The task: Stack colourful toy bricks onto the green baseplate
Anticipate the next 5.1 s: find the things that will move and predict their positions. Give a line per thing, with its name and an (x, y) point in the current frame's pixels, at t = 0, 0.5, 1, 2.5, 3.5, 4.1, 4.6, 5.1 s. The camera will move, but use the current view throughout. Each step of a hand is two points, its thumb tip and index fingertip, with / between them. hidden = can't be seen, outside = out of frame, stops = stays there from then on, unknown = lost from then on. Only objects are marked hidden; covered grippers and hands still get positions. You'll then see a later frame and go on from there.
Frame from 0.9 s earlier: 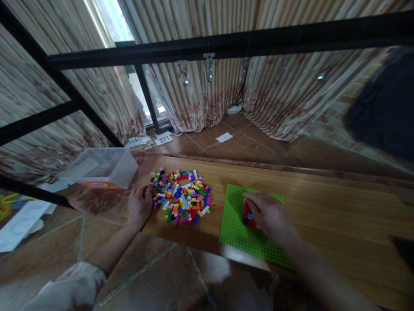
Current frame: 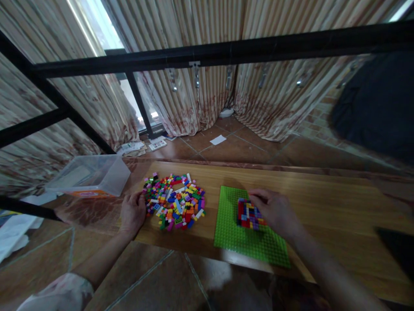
right hand: (251, 196)/(246, 196) (252, 197)/(246, 201) (247, 201)/(241, 200) (262, 201)/(255, 196) (231, 221)/(223, 220) (202, 208)/(201, 200) (205, 210)/(203, 210) (205, 209)/(201, 207)

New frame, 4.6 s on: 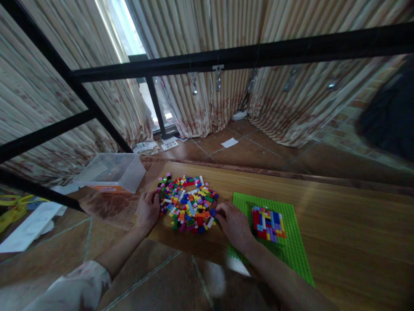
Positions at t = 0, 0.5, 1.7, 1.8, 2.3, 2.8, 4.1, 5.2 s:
blue brick: (213, 213) (217, 209) (267, 227) (267, 228) (233, 211) (226, 207) (290, 206) (267, 214)
magenta brick: hidden hidden (273, 222) (274, 222) (279, 216) (237, 215) (219, 205) (219, 205)
left hand: (157, 194)/(160, 191) (157, 194)/(160, 191) (274, 234)/(267, 228) (270, 233)/(263, 226) (230, 217)/(234, 213) (225, 214)/(225, 206) (225, 215)/(230, 210) (224, 217)/(229, 210)
right hand: (218, 215)/(216, 214) (219, 214)/(215, 211) (273, 234)/(266, 236) (281, 232)/(272, 233) (282, 223)/(279, 226) (242, 218)/(240, 223) (287, 210)/(285, 202) (271, 220)/(263, 214)

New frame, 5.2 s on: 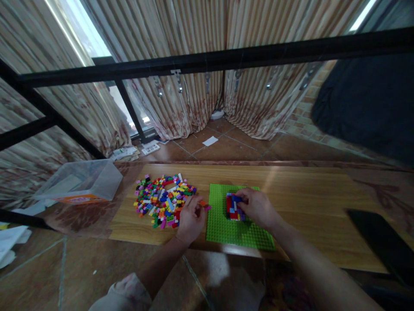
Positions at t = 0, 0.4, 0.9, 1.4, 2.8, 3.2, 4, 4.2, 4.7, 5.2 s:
orange brick: (203, 203) (203, 203) (203, 203) (203, 203) (203, 203) (205, 201) (208, 197) (243, 208) (248, 200) (239, 194)
left hand: (201, 208)/(205, 201) (202, 208)/(205, 200) (222, 206)/(221, 199) (227, 207)/(226, 200) (231, 210)/(230, 197) (215, 203)/(216, 191) (212, 200)/(215, 196) (237, 206)/(238, 201) (230, 197)/(232, 190) (231, 193)/(237, 195)
right hand: (241, 203)/(234, 200) (237, 199)/(234, 195) (240, 196)/(236, 196) (238, 197)/(234, 198) (235, 197)/(231, 196) (250, 193)/(245, 191) (259, 204)/(251, 201) (246, 210)/(239, 202) (248, 202)/(243, 199) (239, 195)/(236, 192)

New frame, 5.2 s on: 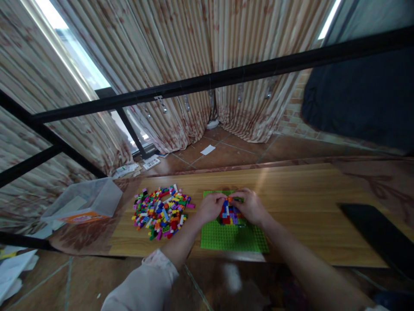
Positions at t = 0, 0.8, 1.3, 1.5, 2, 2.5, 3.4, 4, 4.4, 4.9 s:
small magenta brick: hidden hidden hidden (201, 216) (201, 216) (222, 223) (213, 224) (207, 225) (192, 216) hidden
left hand: (223, 199)/(230, 200) (226, 199)/(230, 202) (223, 197)/(226, 196) (200, 201)/(205, 197) (201, 216)/(204, 217) (219, 225)/(224, 223) (215, 214)/(217, 202) (167, 218)/(172, 210) (172, 209)/(175, 205) (186, 209)/(187, 204)
right hand: (231, 201)/(229, 198) (231, 203)/(228, 200) (230, 203)/(228, 197) (243, 201)/(242, 193) (251, 210)/(247, 208) (233, 220)/(228, 218) (241, 203)/(239, 206) (209, 223)/(209, 226) (198, 214)/(195, 215) (199, 206)/(197, 202)

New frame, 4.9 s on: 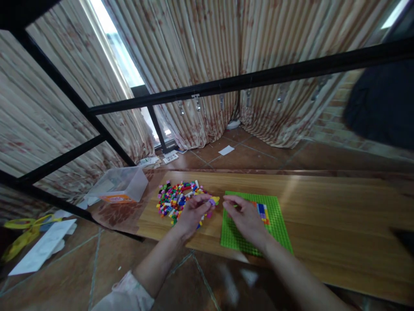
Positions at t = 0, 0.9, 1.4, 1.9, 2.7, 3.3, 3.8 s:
small yellow brick: (217, 200) (234, 205) hidden hidden hidden hidden hidden
small pale yellow brick: (213, 199) (228, 204) (222, 208) (219, 209) (216, 216) stops
left hand: (212, 204)/(212, 199) (233, 206)/(234, 207) (238, 209)/(235, 209) (232, 208)/(230, 211) (222, 215)/(223, 217) stops
right hand: (225, 203)/(222, 199) (237, 206)/(234, 207) (234, 210)/(232, 211) (244, 203)/(243, 205) (262, 202)/(258, 203) (259, 202)/(256, 208) (261, 203)/(256, 201)

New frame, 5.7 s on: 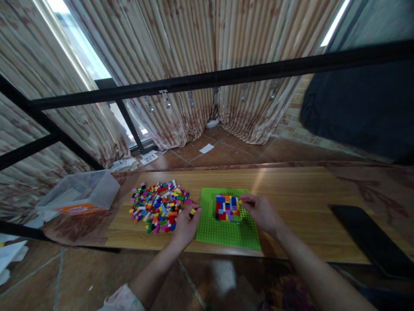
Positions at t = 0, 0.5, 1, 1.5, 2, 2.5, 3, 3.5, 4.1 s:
small pale yellow brick: (193, 212) (194, 213) (194, 215) (196, 214) (196, 215) (207, 216) (221, 219) (209, 218) (198, 218)
left hand: (200, 210)/(201, 210) (201, 211)/(203, 212) (201, 212)/(203, 212) (202, 213)/(204, 212) (203, 213)/(204, 213) (202, 207)/(202, 208) (223, 212)/(226, 212) (207, 210)/(206, 209) (204, 217)/(207, 215)
right hand: (243, 204)/(238, 201) (236, 197)/(231, 197) (234, 199)/(229, 200) (234, 201)/(229, 202) (232, 203)/(229, 202) (237, 202)/(231, 203) (229, 219)/(221, 219) (252, 204)/(248, 207) (240, 200)/(237, 198)

